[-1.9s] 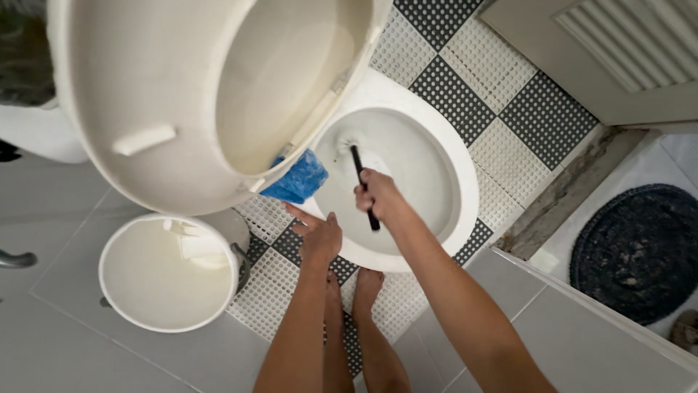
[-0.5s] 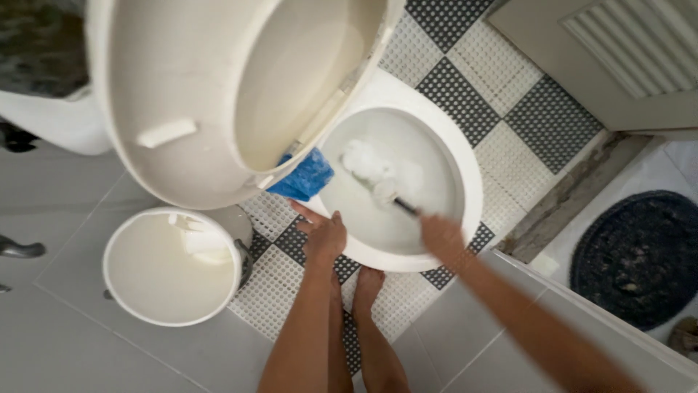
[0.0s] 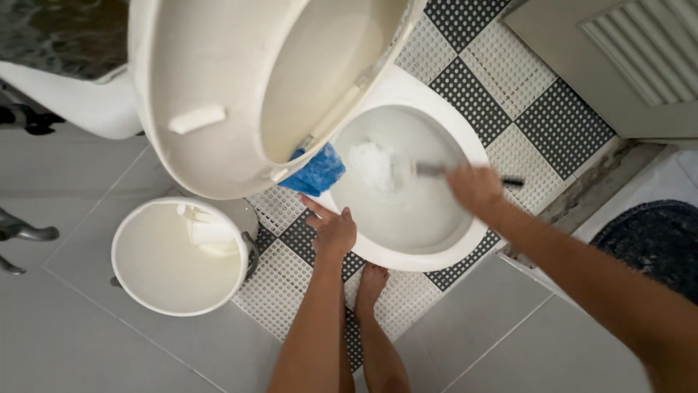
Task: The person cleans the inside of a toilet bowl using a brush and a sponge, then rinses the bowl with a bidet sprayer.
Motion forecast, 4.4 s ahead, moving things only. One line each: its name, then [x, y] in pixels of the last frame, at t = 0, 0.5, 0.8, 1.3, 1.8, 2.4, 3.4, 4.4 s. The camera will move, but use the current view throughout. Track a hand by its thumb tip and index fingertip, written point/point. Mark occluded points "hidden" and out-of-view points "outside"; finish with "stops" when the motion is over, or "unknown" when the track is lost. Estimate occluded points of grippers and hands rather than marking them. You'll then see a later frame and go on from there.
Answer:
toilet brush with black handle: [453, 174] [465, 141] [475, 148] [451, 230] [382, 202] [378, 183] [372, 204] [379, 186]
right hand: [459, 179]/[441, 161] [476, 154]/[454, 132] [489, 166]/[462, 140] [448, 237]/[439, 226] [388, 202]/[383, 209] [382, 188]/[377, 176] [387, 222]/[379, 209] [389, 198]/[390, 192]

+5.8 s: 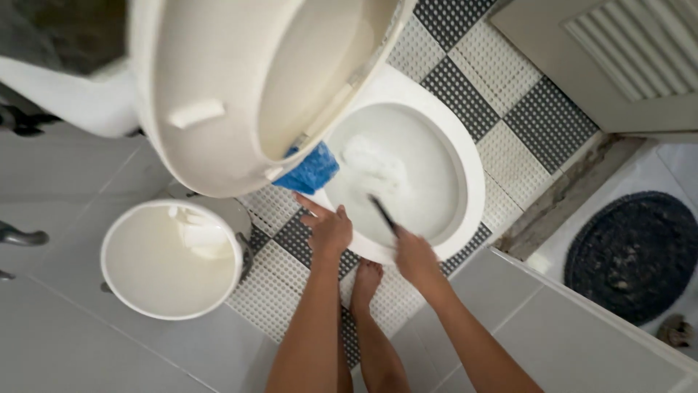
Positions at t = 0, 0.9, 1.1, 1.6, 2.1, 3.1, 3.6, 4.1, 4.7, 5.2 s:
toilet brush with black handle: [388, 221] [440, 184] [452, 149] [464, 147] [368, 206] [353, 198] [353, 187] [344, 192] [356, 188] [355, 188]
left hand: [340, 206]/[291, 200] [336, 205]/[288, 198] [339, 209]/[291, 202] [339, 206]/[289, 198] [344, 195]/[288, 198] [347, 192]/[291, 196] [345, 195]/[288, 197] [348, 197]/[289, 198] [337, 201]/[287, 200] [339, 200]/[288, 199]
right hand: [408, 247]/[405, 234] [471, 178]/[449, 159] [480, 170]/[457, 148] [488, 175]/[473, 153] [385, 222]/[379, 209] [366, 214]/[363, 213] [364, 202]/[356, 217] [351, 211]/[350, 202] [360, 204]/[353, 217] [364, 206]/[355, 215]

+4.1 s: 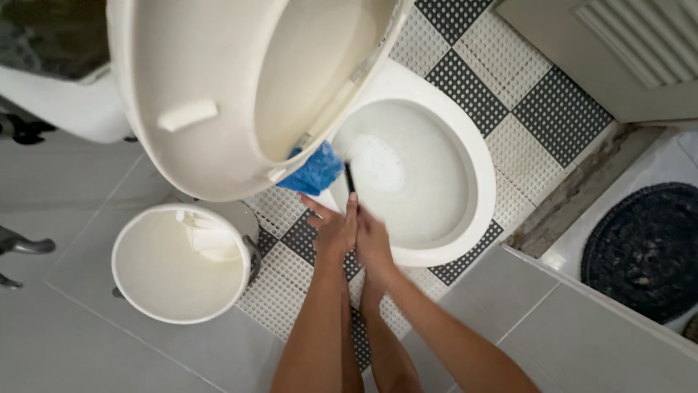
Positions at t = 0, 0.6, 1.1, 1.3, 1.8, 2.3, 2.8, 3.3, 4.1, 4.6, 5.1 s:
toilet brush with black handle: [351, 189] [363, 185] [362, 185] [353, 192] [409, 214] [380, 227] [450, 246] [466, 145] [451, 237] [377, 238] [364, 191]
left hand: [355, 194]/[295, 196] [344, 199]/[293, 198] [346, 198]/[294, 197] [348, 199]/[296, 198] [345, 199]/[295, 196] [343, 198]/[294, 196] [342, 197]/[294, 194] [340, 199]/[293, 197] [343, 195]/[294, 197] [348, 196]/[298, 198] [347, 203]/[297, 203]
right hand: [359, 208]/[357, 199] [368, 201]/[360, 215] [371, 203]/[362, 213] [359, 212]/[356, 194] [417, 242]/[414, 217] [403, 250]/[397, 232] [484, 255]/[469, 229] [475, 167]/[471, 138] [456, 249]/[446, 241] [396, 259]/[389, 240] [375, 210]/[368, 220]

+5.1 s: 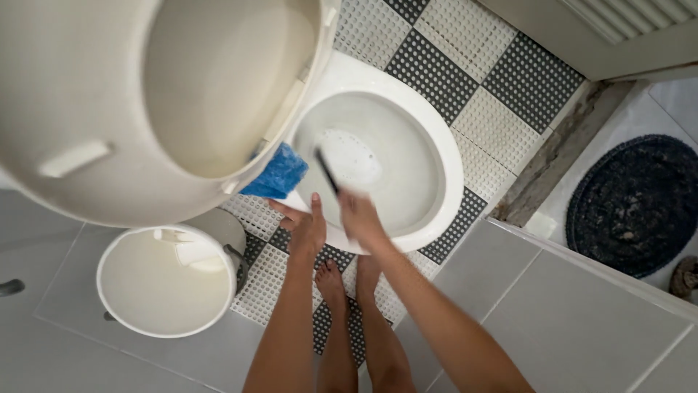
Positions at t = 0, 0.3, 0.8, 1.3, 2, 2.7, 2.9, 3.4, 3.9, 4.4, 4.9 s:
toilet brush with black handle: [332, 181] [383, 208] [404, 211] [401, 235] [427, 220] [337, 163] [322, 198] [323, 167] [332, 164] [323, 187] [363, 143]
left hand: [313, 195]/[265, 202] [286, 200]/[276, 199] [293, 177]/[277, 199] [294, 180]/[279, 202] [296, 178]/[276, 200] [291, 178]/[274, 201] [289, 178]/[272, 201] [283, 179]/[268, 203] [292, 175]/[274, 197] stops
right hand: [344, 198]/[340, 208] [384, 231]/[379, 217] [429, 234]/[418, 205] [442, 235]/[428, 224] [456, 234]/[416, 211] [347, 183]/[341, 174] [333, 213]/[327, 203] [335, 191]/[333, 173] [341, 181]/[330, 178] [326, 197]/[323, 186] [373, 157]/[372, 145]

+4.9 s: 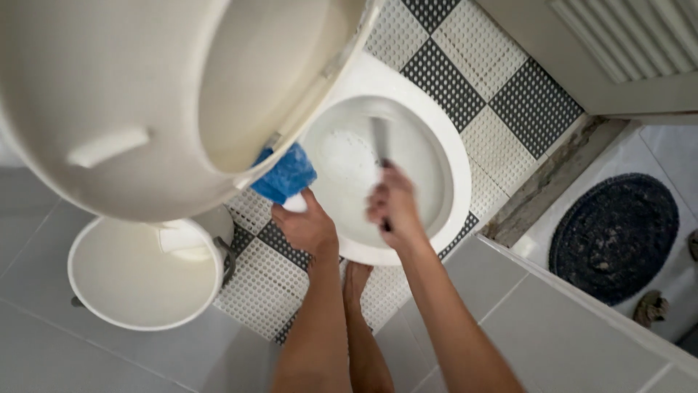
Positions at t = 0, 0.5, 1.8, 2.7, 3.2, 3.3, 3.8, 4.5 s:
toilet brush with black handle: [383, 162] [446, 163] [443, 233] [376, 240] [442, 225] [424, 254] [406, 269] [433, 259]
blue sponge: [285, 175] [279, 180] [261, 305] [272, 325] [262, 338] [261, 342] [254, 354] [257, 236]
left hand: [303, 184]/[280, 204] [309, 188]/[251, 202] [254, 310]/[263, 308] [264, 331]/[274, 329] [255, 343]/[265, 340] [255, 347]/[266, 344] [248, 356]/[260, 354] [249, 244]/[244, 237]
right hand: [393, 177]/[390, 163] [493, 209]/[463, 162] [444, 257]/[444, 244] [401, 264]/[381, 236] [462, 254]/[452, 237] [424, 268]/[416, 254] [413, 289]/[407, 271] [440, 303]/[431, 296]

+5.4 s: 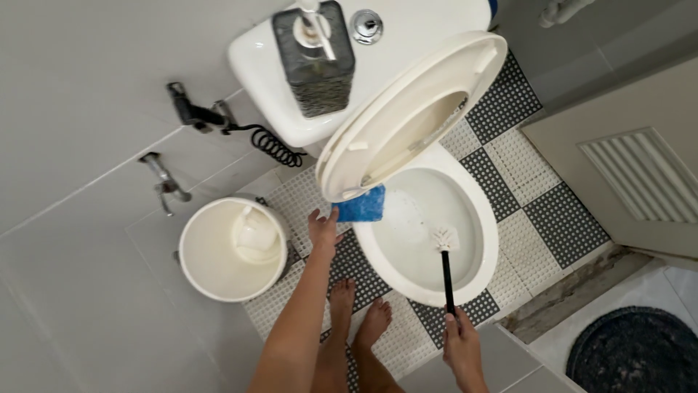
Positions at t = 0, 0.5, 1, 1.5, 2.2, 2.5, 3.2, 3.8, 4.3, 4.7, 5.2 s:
toilet brush with black handle: [447, 279] [445, 275] [449, 280] [441, 269] [439, 249] [440, 251] [447, 249] [447, 254] [454, 259] [433, 246] [433, 238]
black bidet sprayer with coiled hose: [190, 110] [190, 110] [157, 87] [384, 262] [409, 236] [411, 228] [411, 230] [419, 236] [421, 239] [442, 288] [447, 307]
left hand: [335, 211]/[319, 212] [232, 125]/[189, 111] [176, 88]/[181, 91] [395, 280]/[372, 264] [420, 249]/[397, 236] [422, 241]/[400, 228] [422, 243]/[399, 231] [430, 247]/[408, 235] [433, 251]/[411, 240] [454, 302]/[433, 283] [459, 326]/[438, 303]
right hand: [449, 315]/[444, 311] [447, 311]/[443, 305] [449, 314]/[446, 306] [450, 300]/[448, 290] [445, 274]/[444, 263] [452, 277]/[451, 266] [467, 289]/[463, 263] [471, 300]/[465, 270] [474, 298]/[471, 277] [444, 273]/[434, 275] [436, 257]/[427, 262]

